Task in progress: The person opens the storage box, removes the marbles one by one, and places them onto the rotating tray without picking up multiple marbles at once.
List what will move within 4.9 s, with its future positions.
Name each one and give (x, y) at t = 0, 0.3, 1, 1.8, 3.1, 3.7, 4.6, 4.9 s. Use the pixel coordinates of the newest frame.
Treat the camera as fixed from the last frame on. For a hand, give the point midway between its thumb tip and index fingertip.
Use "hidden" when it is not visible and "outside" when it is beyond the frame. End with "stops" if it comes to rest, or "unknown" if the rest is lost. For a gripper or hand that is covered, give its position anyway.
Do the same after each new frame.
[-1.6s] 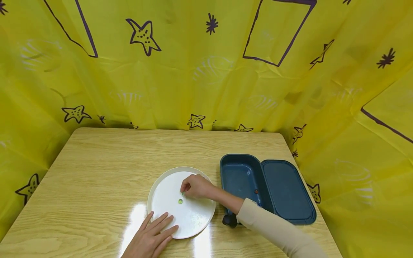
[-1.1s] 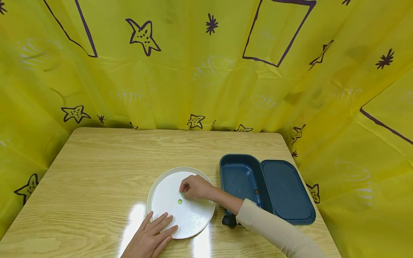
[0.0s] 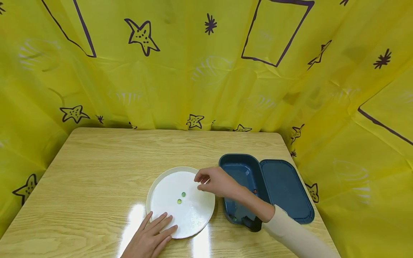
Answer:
reddish-brown glass marble: hidden hidden (230, 217) hidden hidden (228, 208) (198, 186) (189, 183)
right hand: (199, 186) (216, 181) (236, 203) (240, 218) (235, 219) (231, 212) (200, 187) (192, 185)

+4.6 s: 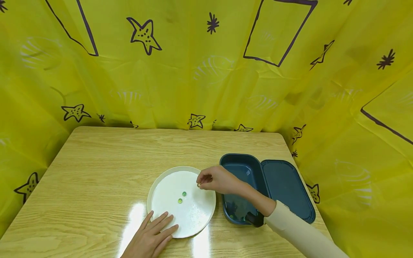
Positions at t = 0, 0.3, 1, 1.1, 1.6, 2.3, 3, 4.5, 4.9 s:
reddish-brown glass marble: (199, 186) (190, 183) (178, 186) (177, 188) (177, 191) (179, 190) stops
right hand: (201, 187) (193, 185) (183, 187) (182, 189) (180, 193) (180, 189) (202, 180) (232, 216) (232, 218)

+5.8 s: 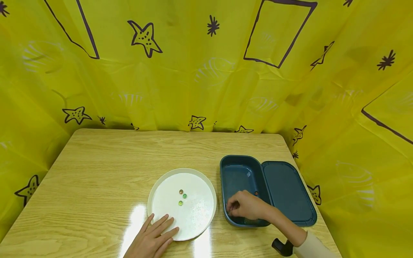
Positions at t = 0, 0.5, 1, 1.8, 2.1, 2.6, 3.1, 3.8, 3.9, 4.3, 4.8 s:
yellow-green glass marble: (230, 214) (222, 200) (205, 191) (191, 189) (189, 190) (188, 191) stops
right hand: (232, 215) (224, 202) (207, 192) (194, 191) (192, 191) (192, 192) (193, 193) (195, 191) (196, 191) (208, 192) (227, 201)

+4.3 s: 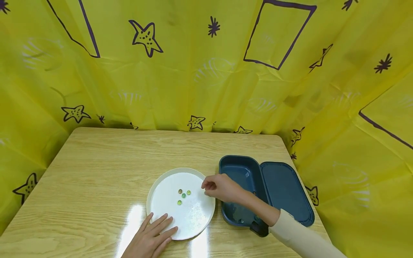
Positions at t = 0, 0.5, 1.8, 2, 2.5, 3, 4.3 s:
green glass marble: (242, 221) (242, 221) hidden hidden hidden (240, 215) (201, 180)
right hand: (207, 192) (225, 201) (239, 222) (240, 223) (243, 224) (242, 216) (203, 181)

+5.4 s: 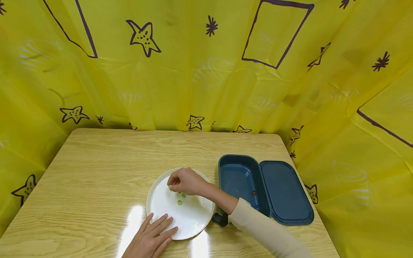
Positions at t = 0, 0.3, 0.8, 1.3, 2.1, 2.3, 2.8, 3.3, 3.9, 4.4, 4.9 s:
right hand: (172, 189) (173, 192) (177, 192) (178, 194) (178, 194) (175, 190) (186, 174) (211, 175) (237, 202) (248, 216) (250, 219)

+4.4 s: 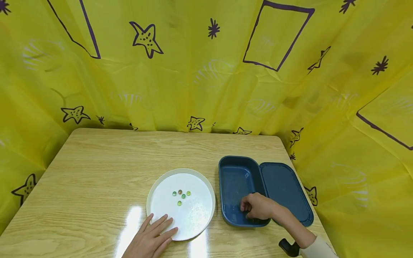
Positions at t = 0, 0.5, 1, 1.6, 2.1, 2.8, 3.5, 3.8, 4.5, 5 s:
yellow-green glass marble: hidden hidden hidden hidden (246, 207) (226, 186) (201, 180) (191, 181) (183, 183) (183, 185)
right hand: (248, 217) (250, 220) (252, 223) (255, 220) (248, 208) (229, 189) (204, 182) (193, 183) (186, 186) (187, 188)

